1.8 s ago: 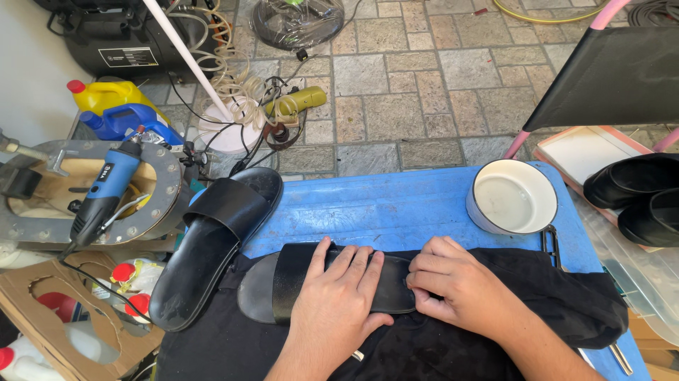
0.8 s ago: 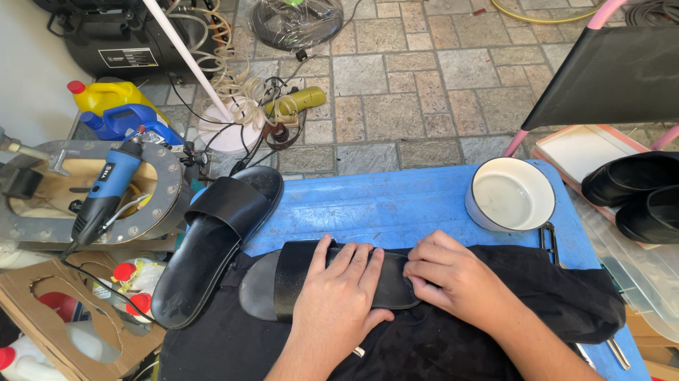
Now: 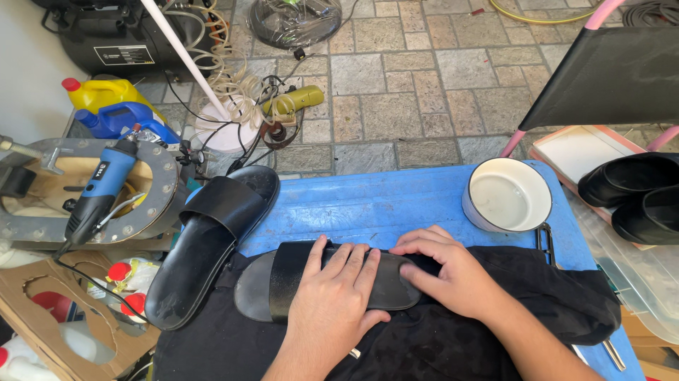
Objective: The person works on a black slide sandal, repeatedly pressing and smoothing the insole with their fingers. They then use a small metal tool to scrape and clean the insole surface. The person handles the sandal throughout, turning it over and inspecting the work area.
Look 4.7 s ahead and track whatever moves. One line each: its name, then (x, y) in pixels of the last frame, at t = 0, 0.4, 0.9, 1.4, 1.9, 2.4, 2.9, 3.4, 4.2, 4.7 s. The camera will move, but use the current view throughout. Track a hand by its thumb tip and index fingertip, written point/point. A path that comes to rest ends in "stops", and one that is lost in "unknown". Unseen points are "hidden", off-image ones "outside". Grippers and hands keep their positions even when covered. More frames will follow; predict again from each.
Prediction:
black slide sandal: (326, 282) (326, 283) (372, 221) (394, 206) stops
left hand: (388, 322)/(373, 251) (386, 324)/(375, 252) (402, 277)/(426, 261) (403, 280)/(354, 209) (398, 263)/(360, 203) (396, 258)/(361, 204) (396, 261)/(362, 202) (387, 260)/(364, 202) (388, 269)/(366, 203) (391, 272)/(365, 206)
right hand: (405, 275)/(397, 258) (403, 276)/(397, 259) (431, 272)/(414, 226) (424, 272)/(429, 205) (421, 276)/(426, 208) stops

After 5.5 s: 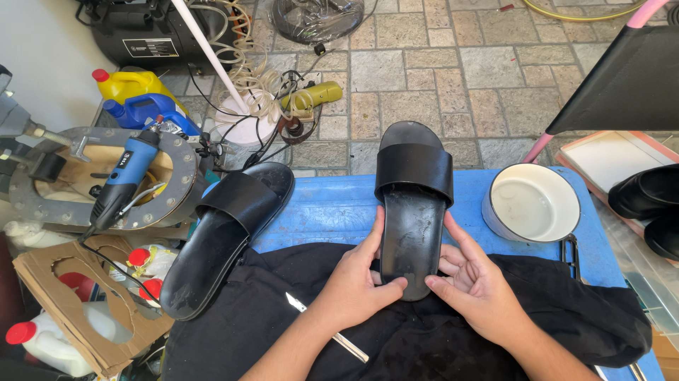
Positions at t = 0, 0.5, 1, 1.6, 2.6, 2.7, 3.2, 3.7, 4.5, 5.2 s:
black slide sandal: (413, 208) (412, 209) (414, 207) (411, 210) (409, 214) (409, 211) (409, 209) (408, 212) (376, 262) (381, 261)
left hand: (401, 284)/(375, 205) (405, 282)/(376, 200) (401, 279)/(377, 204) (407, 262)/(377, 199) (405, 275)/(371, 200) (403, 276)/(370, 202) (404, 273)/(372, 201) (407, 272)/(371, 205) (360, 252)/(358, 206) (367, 256)/(356, 215)
right hand: (432, 285)/(444, 214) (431, 282)/(444, 214) (432, 283)/(445, 214) (430, 284)/(441, 216) (429, 287)/(438, 217) (428, 287)/(439, 217) (429, 288)/(441, 218) (431, 287)/(440, 218) (442, 302)/(416, 246) (438, 267)/(422, 241)

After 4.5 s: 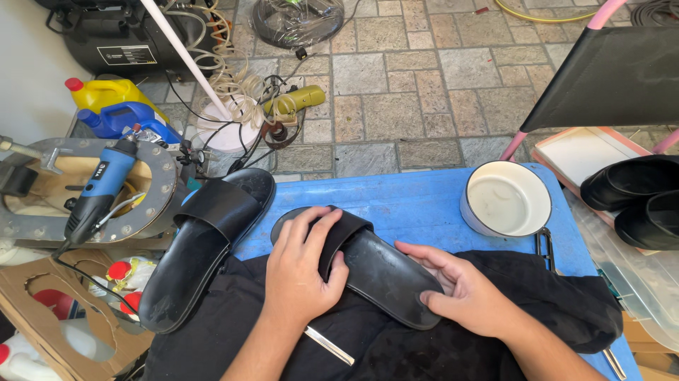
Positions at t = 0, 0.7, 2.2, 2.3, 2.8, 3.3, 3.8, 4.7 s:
left hand: (342, 255)/(338, 209) (349, 258)/(336, 219) (349, 256)/(336, 217) (355, 255)/(334, 213) outside/(415, 308) (440, 369)/(414, 290) (352, 269)/(320, 221) (338, 263)/(326, 224)
right hand: (425, 301)/(399, 247) (421, 267)/(404, 242) (424, 266)/(406, 241) (427, 273)/(406, 241) (425, 278)/(405, 241) (429, 276)/(410, 235) (427, 295)/(406, 243) (425, 297)/(399, 245)

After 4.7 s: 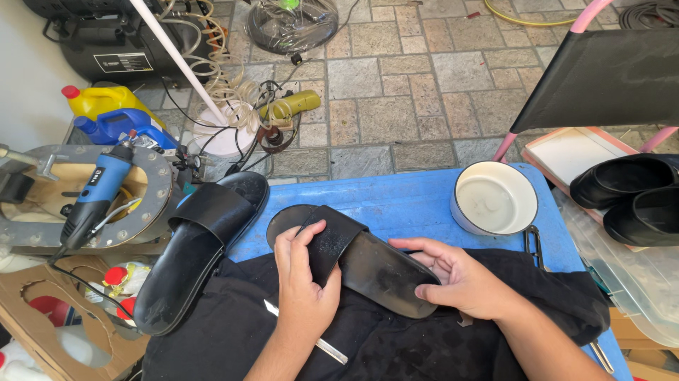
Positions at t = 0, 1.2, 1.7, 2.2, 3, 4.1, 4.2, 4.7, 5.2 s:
black slide sandal: (353, 260) (352, 260) (352, 259) (375, 239) (380, 221) (376, 222) (376, 221) (378, 215) (377, 213)
left hand: (332, 263)/(320, 224) (331, 263)/(323, 222) (332, 265)/(324, 222) (355, 245)/(340, 201) (362, 262)/(344, 222) (361, 261)/(348, 221) (362, 268)/(348, 221) (364, 260)/(348, 219) (362, 253)/(347, 216)
right hand: (418, 295)/(392, 245) (406, 300)/(387, 249) (404, 300)/(388, 247) (417, 268)/(400, 243) (412, 272)/(394, 257) (403, 289)/(393, 269) (403, 291)/(394, 267) (404, 287)/(396, 261) (404, 292)/(394, 258)

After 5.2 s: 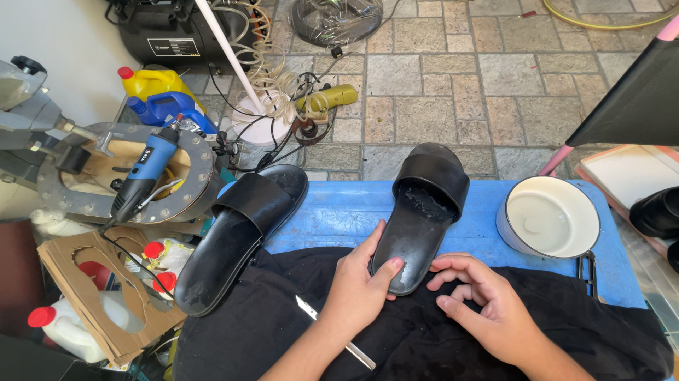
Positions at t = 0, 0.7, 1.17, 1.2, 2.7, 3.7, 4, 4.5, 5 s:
black slide sandal: (419, 219) (419, 216) (417, 215) (417, 215) (418, 215) (420, 214) (421, 220) (434, 222) (435, 225)
left hand: (400, 260)/(386, 219) (394, 246)/(383, 217) (395, 245)/(385, 215) (396, 245)/(386, 214) (396, 255)/(384, 216) (387, 245)/(380, 220) (394, 257)/(385, 223) (410, 281)/(407, 266) (424, 315)/(425, 291)
right hand: (441, 304)/(433, 267) (441, 308)/(430, 263) (441, 309)/(429, 260) (441, 309)/(429, 260) (443, 308)/(427, 263) (440, 306)/(426, 267) (445, 303)/(435, 265) (462, 277)/(467, 234) (461, 274)/(459, 249)

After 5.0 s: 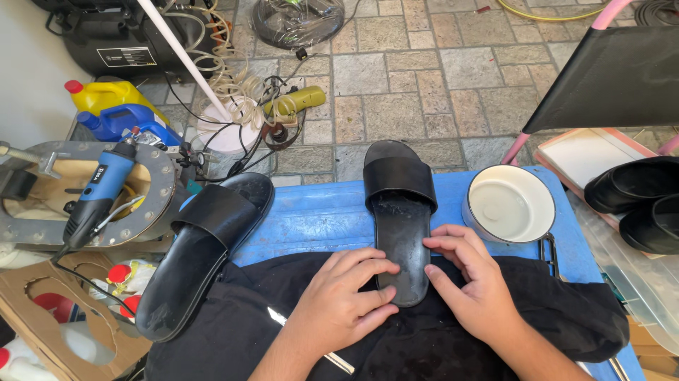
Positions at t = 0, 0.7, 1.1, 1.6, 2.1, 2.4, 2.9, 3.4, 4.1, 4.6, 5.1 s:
left hand: (393, 314)/(393, 290) (389, 299)/(385, 281) (403, 287)/(398, 275) (401, 279)/(393, 276) (398, 279)/(392, 275) (397, 279)/(389, 275) (398, 288)/(392, 271) (392, 295)/(391, 284) (396, 287)/(392, 278) (392, 290)/(385, 282) (399, 293)/(392, 286)

